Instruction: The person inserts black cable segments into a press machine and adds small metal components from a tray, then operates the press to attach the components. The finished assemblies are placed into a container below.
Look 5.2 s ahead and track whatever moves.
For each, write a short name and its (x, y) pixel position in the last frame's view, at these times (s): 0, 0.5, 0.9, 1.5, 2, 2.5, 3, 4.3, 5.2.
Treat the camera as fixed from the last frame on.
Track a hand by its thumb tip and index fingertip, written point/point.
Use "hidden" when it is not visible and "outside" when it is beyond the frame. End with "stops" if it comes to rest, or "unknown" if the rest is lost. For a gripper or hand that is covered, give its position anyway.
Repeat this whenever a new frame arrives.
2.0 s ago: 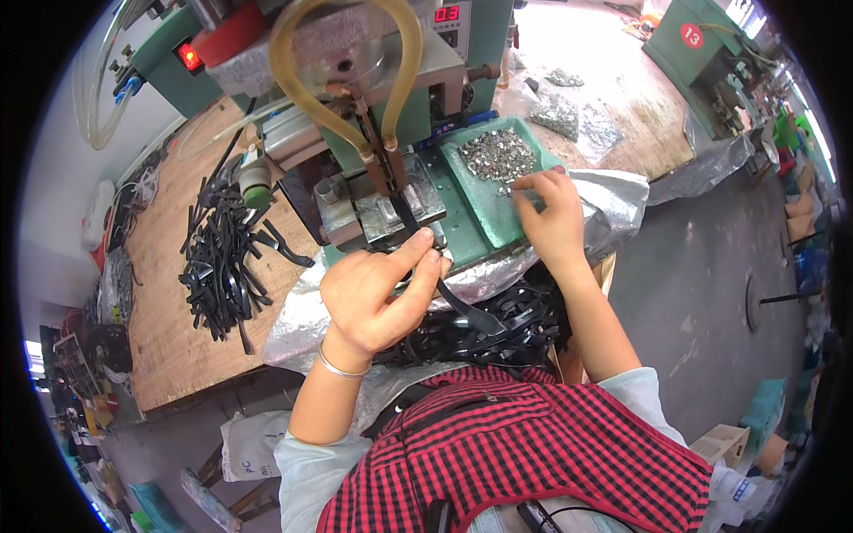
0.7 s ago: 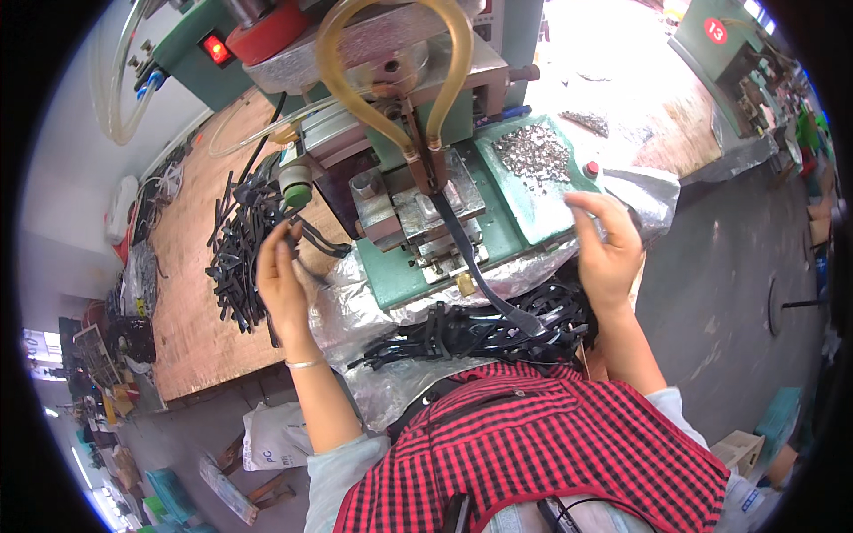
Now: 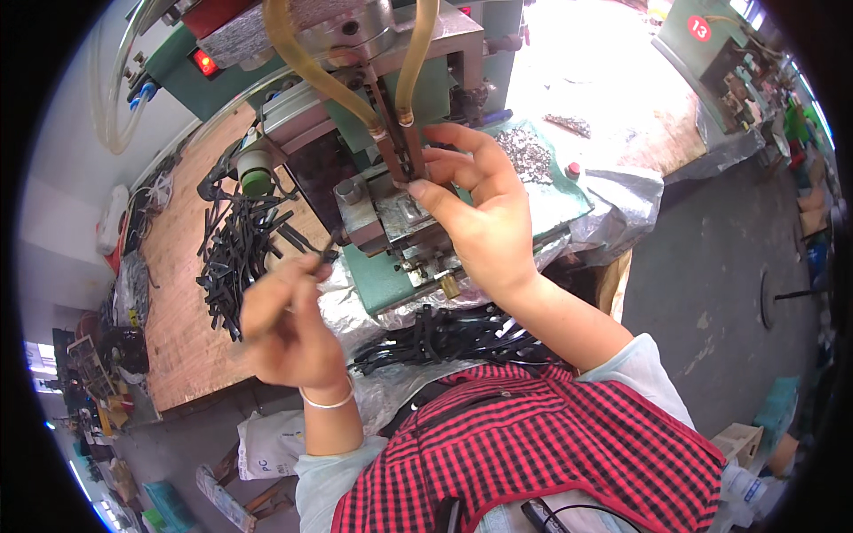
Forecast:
black plastic strip: (304, 284) (463, 278) (451, 270) (457, 270) (457, 270) (457, 270) hidden hidden hidden
black plastic strip: hidden hidden hidden hidden (293, 244) (292, 248) (464, 269) (473, 264) hidden
black plastic strip: hidden hidden hidden hidden hidden hidden hidden (306, 243) (380, 258)
left hand: (312, 276)/(299, 273) (462, 259)/(467, 257) (446, 292)/(451, 279) (309, 258)/(310, 250) (284, 246)/(283, 247) (285, 248)/(282, 247) (471, 272)/(464, 273) (301, 251)/(299, 241) (350, 276)/(348, 272)
right hand: (420, 195)/(431, 140) (552, 161)/(557, 141) (528, 188)/(538, 187) (545, 193)/(546, 183) (524, 188)/(521, 174) (427, 188)/(440, 138) (544, 154)/(553, 124) (592, 211)/(593, 203) (425, 193)/(436, 138)

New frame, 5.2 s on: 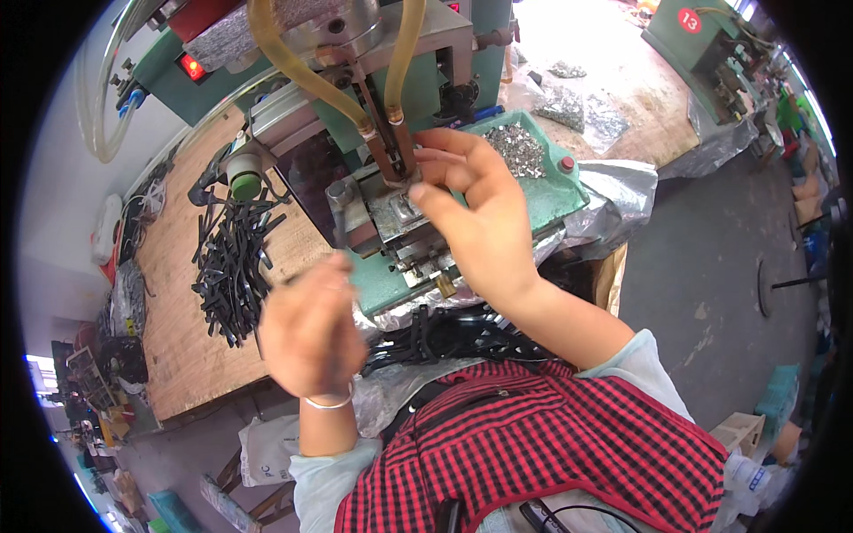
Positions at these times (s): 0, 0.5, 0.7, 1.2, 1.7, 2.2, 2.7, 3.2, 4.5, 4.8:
black plastic strip: (374, 259) (453, 272) (450, 271) (450, 271) (450, 271) (450, 271) hidden hidden hidden hidden
black plastic strip: hidden hidden hidden hidden hidden (279, 257) (205, 233) (449, 273) stops
left hand: (343, 279)/(340, 275) (452, 258)/(454, 253) (448, 263)/(450, 252) (211, 266)/(206, 256) (275, 236)/(280, 225) (261, 267)/(258, 252) (244, 197)/(238, 191) (458, 250)/(448, 247) (244, 304)/(235, 300) (258, 323)/(252, 321)
right hand: (416, 192)/(424, 136) (538, 156)/(538, 144) (508, 177)/(511, 170) (524, 166)/(530, 160) (510, 183)/(517, 177) (526, 182)/(524, 174) (411, 192)/(419, 128) (543, 153)/(547, 133) (589, 208)/(589, 199) (508, 187)/(500, 175)

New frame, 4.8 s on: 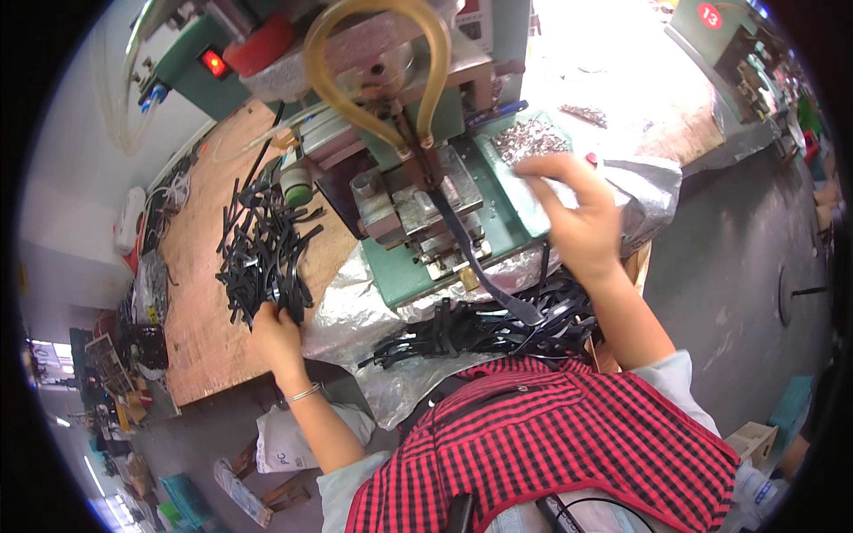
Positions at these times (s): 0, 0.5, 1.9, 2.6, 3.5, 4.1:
black plastic strip: hidden (312, 264) (473, 261) (473, 261) hidden hidden
black plastic strip: hidden hidden hidden (307, 222) (472, 263) (478, 261)
left hand: (282, 312)/(275, 309) (317, 260)/(306, 255) (289, 261)/(287, 250) (312, 226)/(316, 222) (485, 260)/(483, 254) (476, 275)/(481, 263)
right hand: (534, 181)/(526, 169) (438, 191)/(448, 129) (558, 170)/(559, 158) (490, 168)/(483, 149) (571, 171)/(555, 153) (549, 185)/(549, 181)

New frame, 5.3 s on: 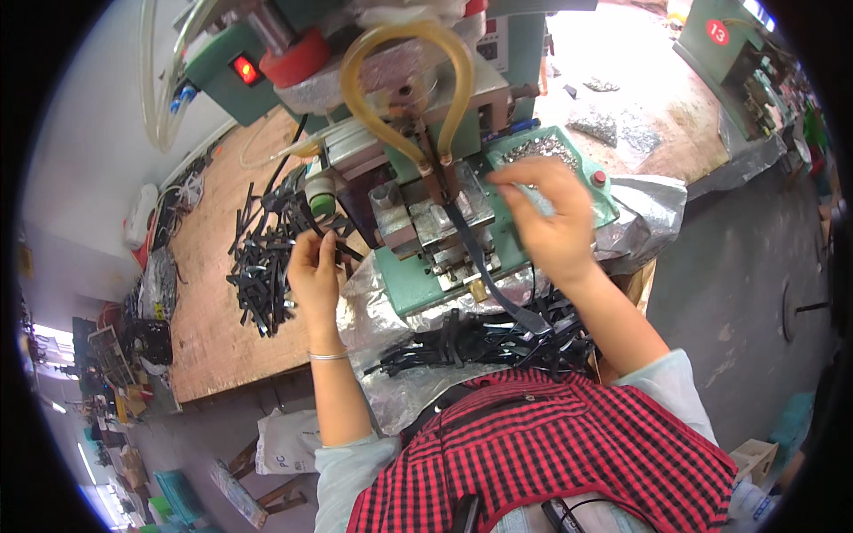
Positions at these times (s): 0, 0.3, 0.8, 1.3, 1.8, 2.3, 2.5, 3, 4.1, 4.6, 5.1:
black plastic strip: (333, 244) (330, 249) (481, 278) (485, 277) (487, 275) (487, 275) (487, 275) (487, 275) hidden hidden hidden
black plastic strip: hidden hidden hidden hidden hidden (327, 241) (324, 241) (323, 258) (482, 275) stops
left hand: (331, 236)/(330, 238) (321, 245)/(325, 249) (488, 273)/(484, 270) (484, 282)/(487, 272) (302, 253)/(297, 251) (326, 252)/(321, 258) (319, 235)/(317, 235) (310, 262)/(312, 258) (412, 335)/(409, 329) (302, 255)/(304, 245) (304, 241)/(304, 233)
right hand: (508, 187)/(501, 177) (462, 194)/(475, 162) (527, 170)/(523, 128) (560, 205)/(565, 196) (561, 181)/(562, 171) (616, 228)/(615, 219) (533, 199)/(529, 187) (448, 200)/(457, 150) (581, 208)/(584, 204) (571, 203)/(572, 194) (544, 205)/(539, 195)

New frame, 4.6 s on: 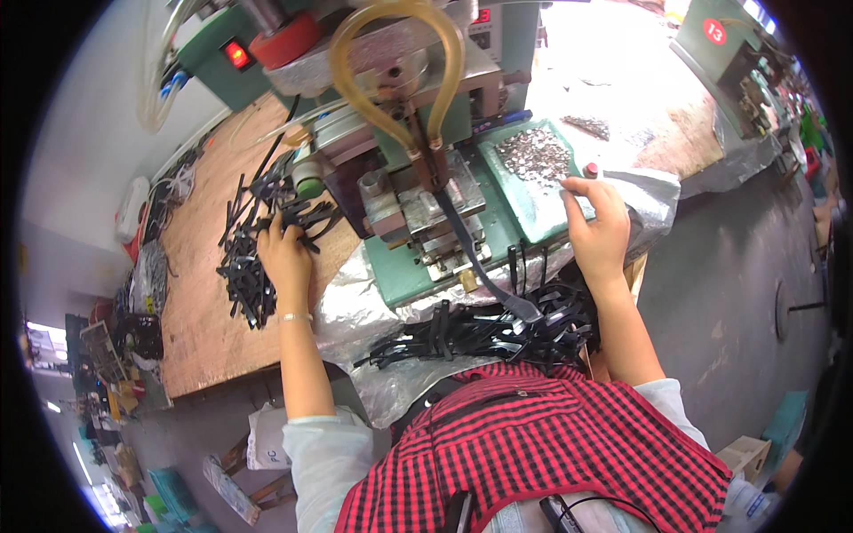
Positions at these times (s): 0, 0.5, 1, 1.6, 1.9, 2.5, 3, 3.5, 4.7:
black plastic strip: hidden (290, 225) (326, 257) (482, 260) (479, 262) (480, 260) (480, 260) (480, 260) hidden
black plastic strip: hidden hidden hidden hidden hidden hidden (304, 223) (305, 237) (478, 262)
left hand: (294, 241)/(297, 231) (297, 226)/(297, 218) (316, 265)/(311, 259) (493, 268)/(488, 260) (471, 285)/(477, 272) (308, 228)/(309, 224) (304, 230)/(303, 227) (295, 237)/(300, 236) (278, 310)/(269, 308)
right hand: (568, 196)/(570, 186) (542, 195)/(538, 184) (449, 185)/(459, 149) (578, 185)/(574, 171) (556, 191)/(557, 188) (562, 174)/(558, 164) (591, 208)/(592, 197) (451, 183)/(464, 139) (570, 189)/(573, 185)

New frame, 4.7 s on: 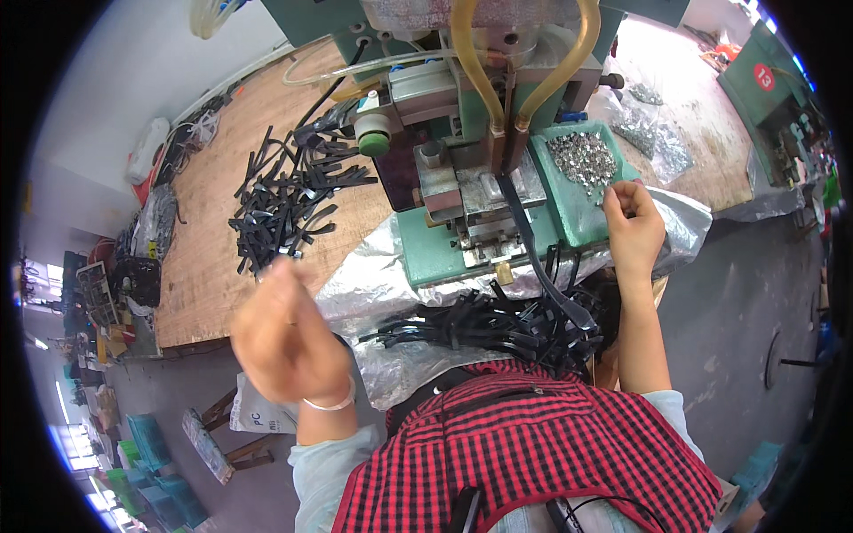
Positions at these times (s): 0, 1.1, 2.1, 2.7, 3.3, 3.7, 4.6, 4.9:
black plastic strip: hidden (343, 215) (528, 262) (529, 255) (529, 255) (529, 255) hidden hidden
left hand: (296, 281)/(288, 279) (331, 201)/(341, 205) (527, 255)/(533, 248) (288, 253)/(285, 239) (272, 215)/(266, 213) (239, 258)/(235, 263) (535, 244)/(534, 238) (525, 240)/(531, 236)
right hand: (607, 195)/(610, 191) (514, 165)/(521, 141) (611, 205)/(612, 188) (614, 190)/(619, 187) (644, 229)/(646, 221) (542, 170)/(542, 152) (627, 166)/(637, 145) (610, 206)/(617, 202)

